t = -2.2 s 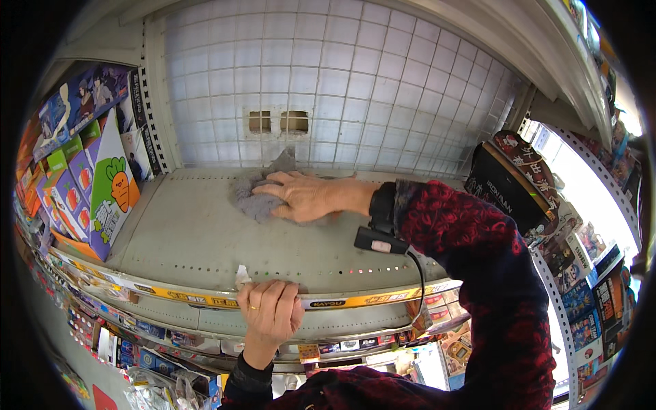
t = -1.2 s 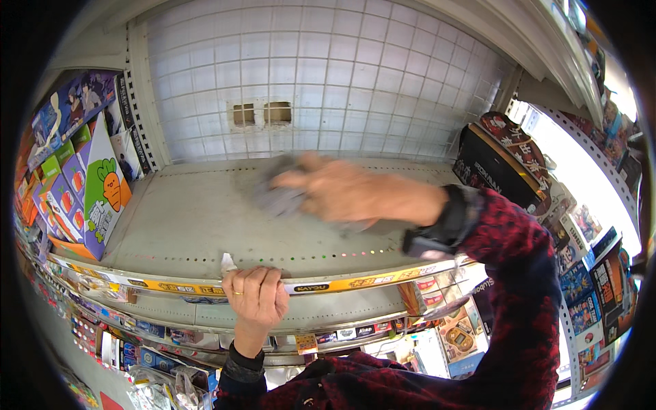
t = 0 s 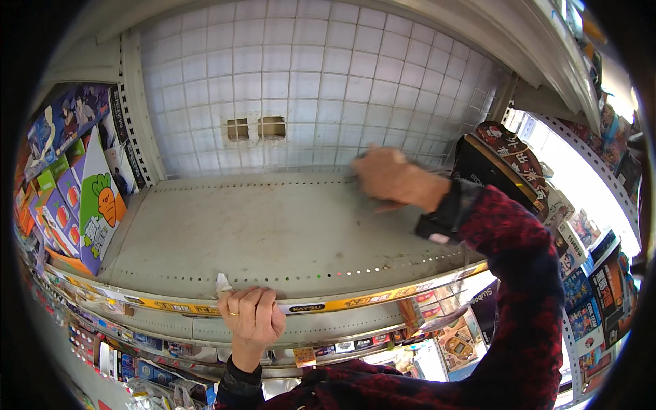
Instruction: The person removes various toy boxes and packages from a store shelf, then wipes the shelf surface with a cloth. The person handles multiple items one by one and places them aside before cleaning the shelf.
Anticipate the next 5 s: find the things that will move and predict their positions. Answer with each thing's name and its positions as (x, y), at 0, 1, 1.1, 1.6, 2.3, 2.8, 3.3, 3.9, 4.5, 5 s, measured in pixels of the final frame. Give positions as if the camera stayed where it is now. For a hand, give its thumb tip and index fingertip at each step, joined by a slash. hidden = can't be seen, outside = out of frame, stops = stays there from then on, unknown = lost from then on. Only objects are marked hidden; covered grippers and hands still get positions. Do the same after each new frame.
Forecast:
gray cleaning cloth: (369, 187) (430, 179) (430, 179) (430, 179) (430, 179) (430, 179) (430, 179) (430, 179) (396, 192) (470, 229)
black Iron Man display box of toy packets: (496, 176) (496, 176) (496, 176) (490, 200) (494, 199) (498, 204) (283, 225) (238, 228) (231, 228) (231, 228)
brown wooden sign with rope and bells: (512, 152) (512, 152) (512, 152) (506, 168) (502, 167) (507, 160) (282, 165) (228, 183) stops
left hand: (269, 302)/(269, 293) (482, 214)/(473, 212) (485, 200)/(474, 199) (477, 180)/(470, 194) (488, 155)/(496, 178) (492, 146)/(496, 180) (192, 166)/(242, 175) (136, 216)/(159, 203) (378, 328)/(384, 308) (395, 286)/(396, 267)
right hand: (373, 184)/(367, 175) (546, 227)/(542, 232) (544, 232)/(540, 239) (525, 223)/(525, 219) (523, 210)/(516, 214) (537, 217)/(527, 225) (362, 226)/(360, 205) (371, 244)/(374, 231) (416, 199)/(399, 181) (492, 245)/(477, 236)

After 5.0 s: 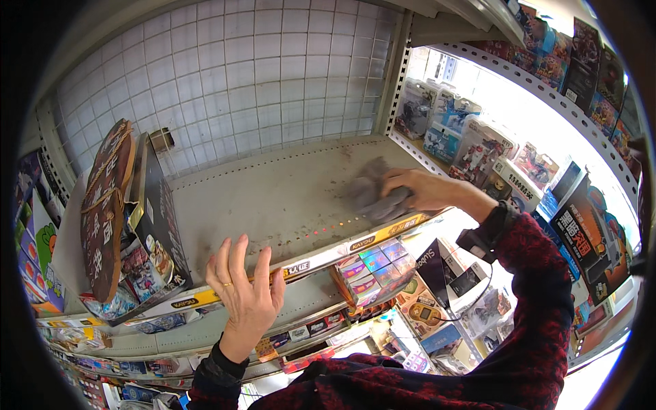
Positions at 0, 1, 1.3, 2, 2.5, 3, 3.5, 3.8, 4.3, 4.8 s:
gray cleaning cloth: (374, 191) (326, 192) (337, 153) (224, 191) (326, 145) (317, 152) (347, 143) (379, 140) (420, 145) (410, 158)
left hand: (275, 271)/(265, 252) (275, 279)/(263, 263) (277, 279)/(264, 268) (281, 277)/(264, 268) (280, 280)/(261, 270) (284, 283)/(262, 274) (285, 288)/(258, 279) (284, 285)/(259, 276) (279, 278)/(259, 265) (279, 281)/(259, 267)
right hand: (406, 204)/(383, 197) (361, 197)/(332, 184) (358, 165)/(335, 153) (258, 189)/(232, 180) (346, 154)/(326, 144) (340, 160)/(321, 152) (366, 153)/(345, 143) (396, 151)/(385, 141) (430, 165)/(420, 154) (423, 175)/(416, 170)

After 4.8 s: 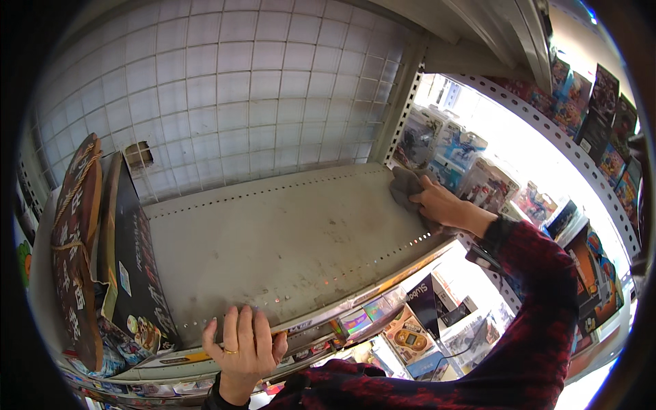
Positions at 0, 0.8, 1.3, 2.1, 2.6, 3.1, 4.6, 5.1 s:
gray cleaning cloth: (408, 191) (302, 163) (317, 231) (307, 153) (343, 158) (382, 190) (429, 355) (367, 397)
left hand: (276, 334)/(253, 318) (278, 332)/(259, 312) (272, 333)/(254, 314) (273, 335)/(253, 318) (268, 336)/(253, 320) (269, 332)/(248, 317) (315, 377)/(320, 368) (332, 408)/(338, 402)
right hand: (422, 210)/(414, 204) (347, 216)/(317, 186) (351, 268)/(326, 253) (327, 179)/(321, 176) (360, 184)/(345, 177) (415, 211)/(396, 205) (431, 368)/(427, 360) (370, 400)/(369, 396)

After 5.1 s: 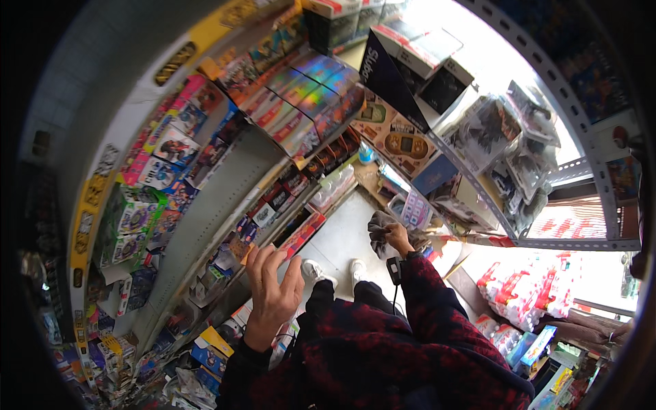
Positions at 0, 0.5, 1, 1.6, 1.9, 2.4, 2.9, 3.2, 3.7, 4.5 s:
gray cleaning cloth: (380, 233) (390, 256) (446, 299) (516, 321) (552, 295) (567, 219) (557, 146) (533, 120) (554, 1) hidden
left hand: (294, 268)/(296, 257) (343, 269)/(349, 260) (413, 287)/(420, 282) (471, 304)/(476, 300) (467, 287)/(469, 279) (489, 258)/(485, 251) (490, 260)/(483, 262) (499, 256)/(494, 263) (537, 253)/(537, 257) (529, 262)/(528, 264)
right hand: (384, 235)/(382, 230) (401, 269)/(404, 264) (463, 303)/(465, 293) (526, 314)/(525, 315) (564, 288)/(562, 289) (574, 204)/(573, 203) (561, 129)/(559, 128) (534, 98)/(532, 99) (553, 6)/(551, 5) (534, 121)/(531, 120)

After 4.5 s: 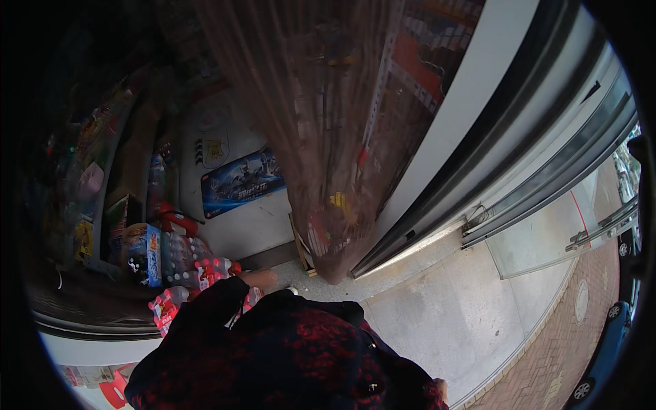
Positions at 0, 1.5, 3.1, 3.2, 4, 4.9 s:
gray cleaning cloth: hidden (293, 242) (304, 35) (304, 34) (290, 43) (301, 40)
left hand: (272, 281)/(268, 282) (239, 158)/(241, 157) (304, 39)/(306, 41) (301, 38)/(303, 39) (300, 51)/(294, 39) (320, 40)/(318, 34)
right hand: (432, 380)/(433, 378) (304, 239)/(307, 249) (312, 38)/(321, 34) (313, 37)/(322, 33) (415, 0)/(418, 7) outside

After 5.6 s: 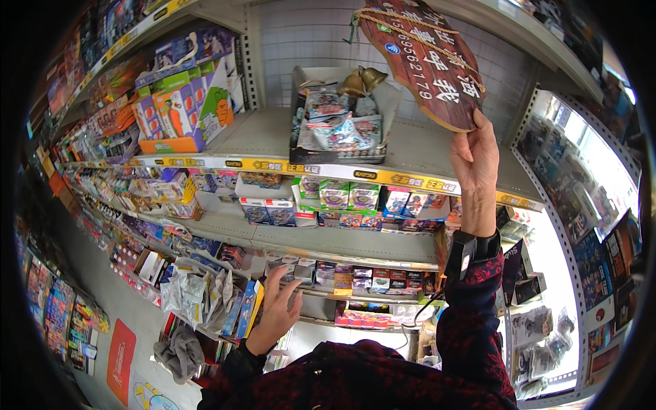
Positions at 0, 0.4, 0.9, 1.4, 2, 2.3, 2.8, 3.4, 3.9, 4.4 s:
brown wooden sign with rope and bells: (425, 59) (477, 150) (456, 327) (399, 395) (430, 362) (438, 357) hidden hidden hidden hidden
left hand: (298, 294)/(300, 281) (343, 282)/(348, 267) (364, 319)/(369, 311) (349, 365)/(356, 359) (317, 398)/(316, 392) (318, 401)/(317, 394) (335, 390)/(335, 383) (363, 344)/(360, 333) (308, 158)/(281, 135) (290, 117)/(284, 110)
right hand: (481, 109)/(465, 110) (516, 225)/(507, 225) (455, 377)/(449, 382) outside (417, 378)/(417, 380) (442, 361)/(440, 362) (438, 364)/(432, 369) (435, 324)/(430, 327) (407, 166)/(415, 159) (386, 119)/(388, 133)

